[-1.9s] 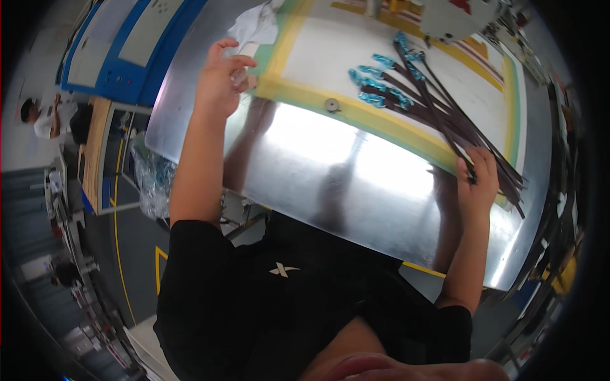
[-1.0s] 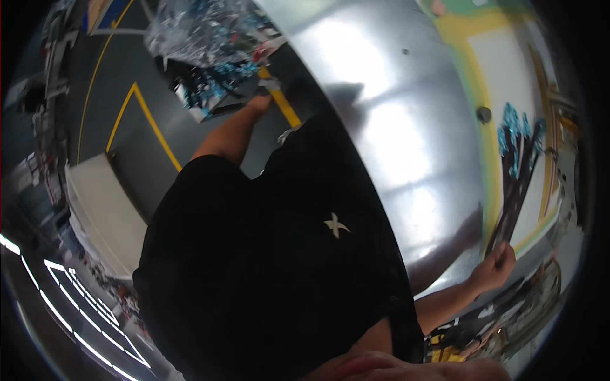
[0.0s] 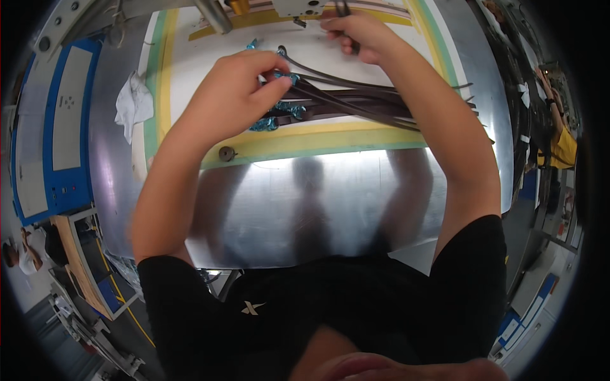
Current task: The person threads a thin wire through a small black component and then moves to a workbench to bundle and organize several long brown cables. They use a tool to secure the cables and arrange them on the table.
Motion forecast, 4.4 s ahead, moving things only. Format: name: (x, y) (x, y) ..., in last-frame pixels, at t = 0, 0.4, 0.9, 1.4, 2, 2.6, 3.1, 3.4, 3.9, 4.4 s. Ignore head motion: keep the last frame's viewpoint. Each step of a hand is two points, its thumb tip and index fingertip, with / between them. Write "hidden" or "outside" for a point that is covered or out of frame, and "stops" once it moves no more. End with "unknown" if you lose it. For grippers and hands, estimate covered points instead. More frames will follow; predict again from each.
green and black thread snips: (346, 24) (350, 32) (335, 48) hidden hidden (304, 170) (304, 170) (319, 161) stops
thin dark sewing thread: hidden hidden hidden hidden (338, 58) (336, 46) (334, 36) hidden hidden hidden
left hand: (285, 84)/(283, 71) (291, 61)/(291, 52) (305, 64)/(303, 58) (310, 68)/(301, 68) (326, 72)/(312, 70) (311, 75)/(302, 72) (298, 69)/(300, 66) (320, 88)/(317, 79) (181, 87)/(171, 77) (121, 119)/(120, 117)
right hand: (323, 24)/(321, 24) (327, 46)/(330, 48) (313, 49)/(318, 45) unknown

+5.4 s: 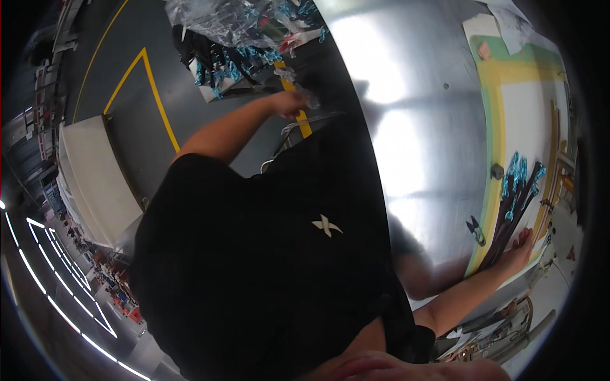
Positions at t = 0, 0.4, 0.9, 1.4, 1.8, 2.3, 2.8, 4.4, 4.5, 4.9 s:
crumpled stained white rag: (284, 72) (310, 96) (330, 106) (402, 151) (474, 249) (475, 240) (469, 226) (529, 200) stops
thin dark sewing thread: hidden hidden hidden (542, 249) (534, 214) hidden hidden hidden hidden hidden
left hand: (306, 106)/(304, 111) (309, 91)/(305, 89) (322, 78)/(321, 72) (421, 169)/(425, 157) (482, 259)/(494, 256) (541, 209)/(536, 202) (550, 178)/(546, 173) (548, 184)/(547, 178) stops
right hand: (532, 237)/(532, 229) (527, 263)/(528, 260) (509, 263)/(510, 263) (455, 232)/(500, 189) (528, 216)/(530, 217) (526, 211)/(521, 205) (458, 257)/(467, 257) (540, 214)/(544, 207) (540, 214)/(544, 207) (526, 221)/(535, 228)

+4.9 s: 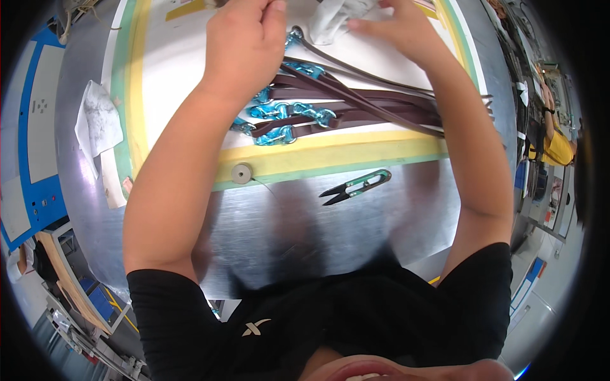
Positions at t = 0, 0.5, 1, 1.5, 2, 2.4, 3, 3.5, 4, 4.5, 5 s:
crumpled stained white rag: (335, 17) (335, 17) (316, 14) (318, 13) (398, 6) (361, 6) (325, 7) outside (333, 3) (320, 8) (392, 10)
right hand: (362, 19)/outside (337, 4)/(333, 5) outside (323, 5)/outside (402, 10)/outside (362, 6)/(356, 4) (334, 2)/outside outside (343, 10)/(337, 5) (331, 7)/(328, 1) (402, 26)/(395, 6)

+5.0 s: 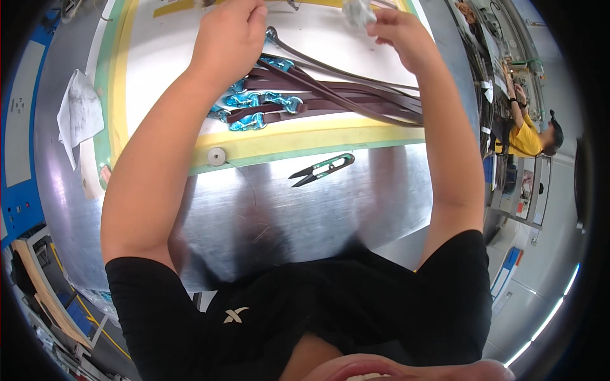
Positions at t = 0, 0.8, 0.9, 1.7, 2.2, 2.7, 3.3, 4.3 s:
crumpled stained white rag: (358, 14) (336, 24) (333, 20) hidden hidden hidden (365, 50) (203, 292)
left hand: (261, 10)/(256, 7) (257, 10)/(252, 9) (258, 10)/(253, 8) (255, 9)/(249, 8) (248, 8)/(242, 7) (244, 6)/(238, 8) (260, 22)/outside (204, 297)/(198, 295)
right hand: (367, 28)/(362, 11) (345, 31)/(351, 36) (345, 25)/(350, 27) (296, 7)/outside (351, 9)/outside (294, 4)/outside (374, 60)/(366, 44) (337, 106)/(325, 101)

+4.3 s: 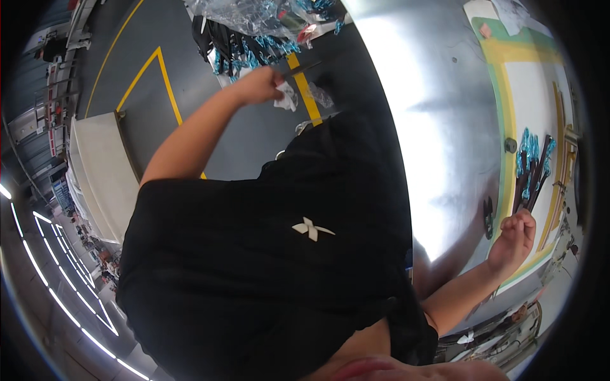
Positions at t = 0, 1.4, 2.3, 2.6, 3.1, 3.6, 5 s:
left hand: (280, 97)/(278, 88) (523, 140)/(525, 133) (532, 196)/(534, 190) unknown
right hand: (520, 224)/(522, 216) (516, 244)/(510, 239) (553, 197)/(549, 191) (542, 213)/(541, 205) (538, 216)/(542, 211) (537, 216)/(542, 213) (431, 353)/(438, 358)

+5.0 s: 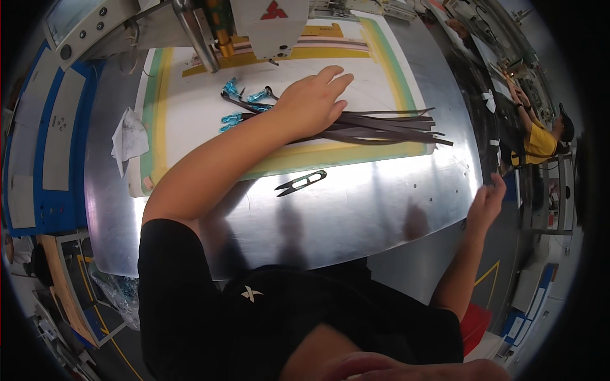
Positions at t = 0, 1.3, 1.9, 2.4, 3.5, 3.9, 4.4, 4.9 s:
green and black thread snips: (301, 182) (301, 182) (301, 182) (301, 182) (301, 182) (314, 179) (310, 155) (333, 174)
thin dark sewing thread: hidden hidden hidden (337, 88) (345, 151) (321, 152) (299, 149) (309, 156)
left hand: (343, 102)/(345, 85) (373, 125)/(362, 116) (388, 283)/(386, 277) (388, 152)/(397, 128) (296, 132)/(294, 128) (286, 145)/(284, 143) stops
right hand: (486, 186)/(494, 173) (501, 207)/(496, 220) (409, 180)/(405, 190) (487, 219)/(486, 233) (338, 191)/(334, 174) (327, 187)/(319, 172) (313, 159)/(316, 152) (344, 171)/(333, 157)

